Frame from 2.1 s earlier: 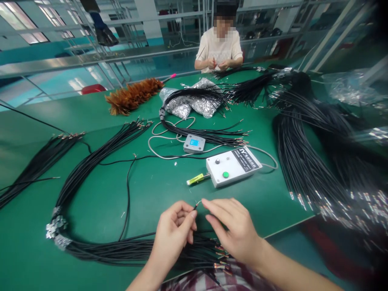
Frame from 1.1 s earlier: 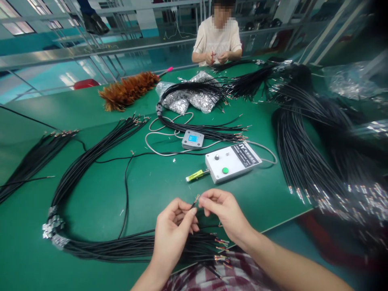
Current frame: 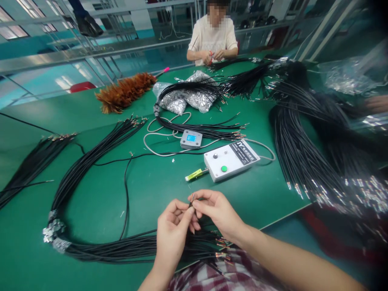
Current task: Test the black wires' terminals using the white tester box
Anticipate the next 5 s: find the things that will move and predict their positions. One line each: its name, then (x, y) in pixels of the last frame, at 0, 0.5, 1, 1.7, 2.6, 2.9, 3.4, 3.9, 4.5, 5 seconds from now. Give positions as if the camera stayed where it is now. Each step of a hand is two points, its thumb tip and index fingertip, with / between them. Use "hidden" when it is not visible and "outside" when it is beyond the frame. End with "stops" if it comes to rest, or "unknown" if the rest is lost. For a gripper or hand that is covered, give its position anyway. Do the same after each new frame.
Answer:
black wire with stripped ends: (191, 205) (199, 198) (194, 197) (179, 188) (183, 182) (183, 183) (184, 181) (169, 186) (187, 197) (159, 193)
left hand: (197, 206)/(192, 214) (205, 200)/(204, 196) (195, 194)/(191, 200) (184, 183)/(178, 188) (188, 176)/(182, 180) (188, 176)/(182, 180) (188, 176)/(182, 180) (175, 179)/(170, 184) (188, 196)/(187, 198) (164, 198)/(165, 206)
right hand: (191, 202)/(189, 202) (197, 200)/(196, 205) (207, 191)/(204, 196) (202, 178)/(198, 175) (200, 171)/(200, 176) (199, 174)/(197, 175) (235, 180)/(231, 181) (229, 179)/(224, 179) (192, 191)/(195, 197) (200, 193)/(202, 198)

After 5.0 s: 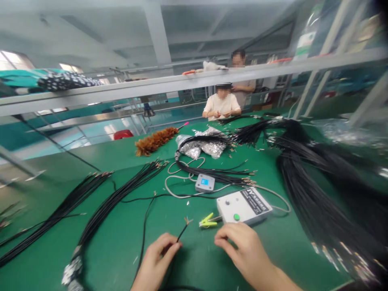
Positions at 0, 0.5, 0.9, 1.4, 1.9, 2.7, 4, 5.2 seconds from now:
black wire with stripped ends: (181, 234) (140, 215) (173, 220) stops
black wire with stripped ends: hidden hidden hidden (212, 282) (221, 257) (210, 248) stops
left hand: (182, 244)/(180, 256) (141, 217)/(138, 224) outside (203, 281)/(210, 289) (219, 260)/(223, 270) (214, 252)/(213, 260) (211, 255)/(215, 263) (214, 251)/(211, 261)
right hand: (216, 240)/(217, 249) outside (245, 263)/(238, 264) (242, 268)/(236, 267) (237, 262)/(228, 253) (229, 274)/(219, 249) (226, 279)/(219, 243) (213, 247)/(215, 255)

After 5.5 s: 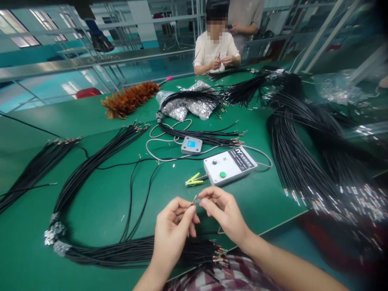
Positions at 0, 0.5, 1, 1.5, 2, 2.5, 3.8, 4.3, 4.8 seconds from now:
black wire with stripped ends: (193, 204) (194, 206) (194, 205) (189, 205) (188, 209) (191, 202) hidden hidden (174, 197)
left hand: (198, 205)/(193, 212) (197, 208)/(196, 215) (198, 209)/(196, 216) (190, 208)/(186, 207) (190, 208)/(187, 211) (194, 205)/(190, 209) unknown
right hand: (200, 201)/(198, 199) (197, 203)/(198, 207) (203, 205)/(203, 210) (191, 205)/(192, 211) (190, 200)/(192, 203) (194, 199)/(192, 201) unknown

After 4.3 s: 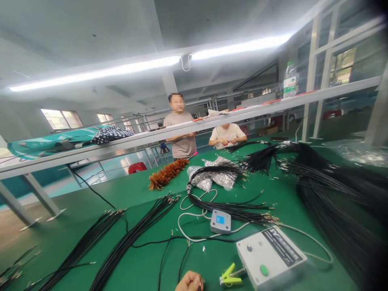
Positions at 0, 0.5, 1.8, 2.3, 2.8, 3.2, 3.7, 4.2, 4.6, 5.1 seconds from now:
black wire with stripped ends: hidden outside outside (219, 280) (221, 280) (222, 282) (212, 282) outside outside outside

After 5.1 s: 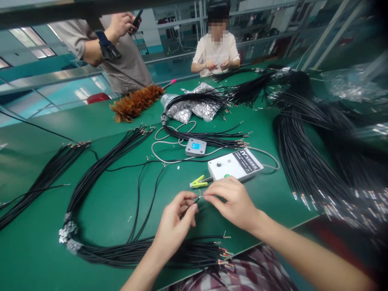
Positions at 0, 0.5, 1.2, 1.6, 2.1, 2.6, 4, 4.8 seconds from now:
black wire with stripped ends: (196, 200) (189, 199) (190, 188) (190, 187) (178, 190) hidden (185, 216) (120, 174)
left hand: (199, 203)/(199, 200) (192, 194)/(192, 196) (191, 183)/(188, 187) (191, 183)/(188, 187) (183, 185)/(180, 189) unknown
right hand: (205, 195)/(205, 198) (200, 192)/(198, 186) (203, 180)/(204, 182) (225, 176)/(220, 173) (234, 187)/(232, 188) (233, 228)/(226, 222) (196, 201)/(195, 205) (232, 202)/(232, 207)

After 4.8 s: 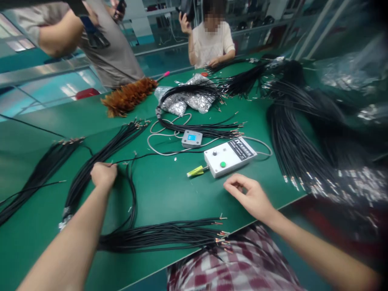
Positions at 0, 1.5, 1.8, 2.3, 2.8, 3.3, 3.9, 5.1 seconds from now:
black wire with stripped ends: (117, 164) (139, 176) stops
black wire with stripped ends: hidden (192, 192) (194, 193) (190, 195) (190, 196) (194, 202) (191, 201) (200, 195)
left hand: (125, 152)/(116, 160) (194, 192)/(194, 199) (195, 195)/(196, 201) (193, 195)/(194, 201) (192, 197)/(195, 202) (195, 203)/(198, 210) (193, 202)/(196, 208) (208, 198)/(209, 187)
right hand: (227, 186)/(228, 191) (199, 185)/(197, 184) (196, 182)/(198, 187) (196, 186)/(195, 193) (195, 187)/(196, 194) (201, 195)/(201, 200) (195, 199)/(197, 203) (203, 194)/(202, 196)

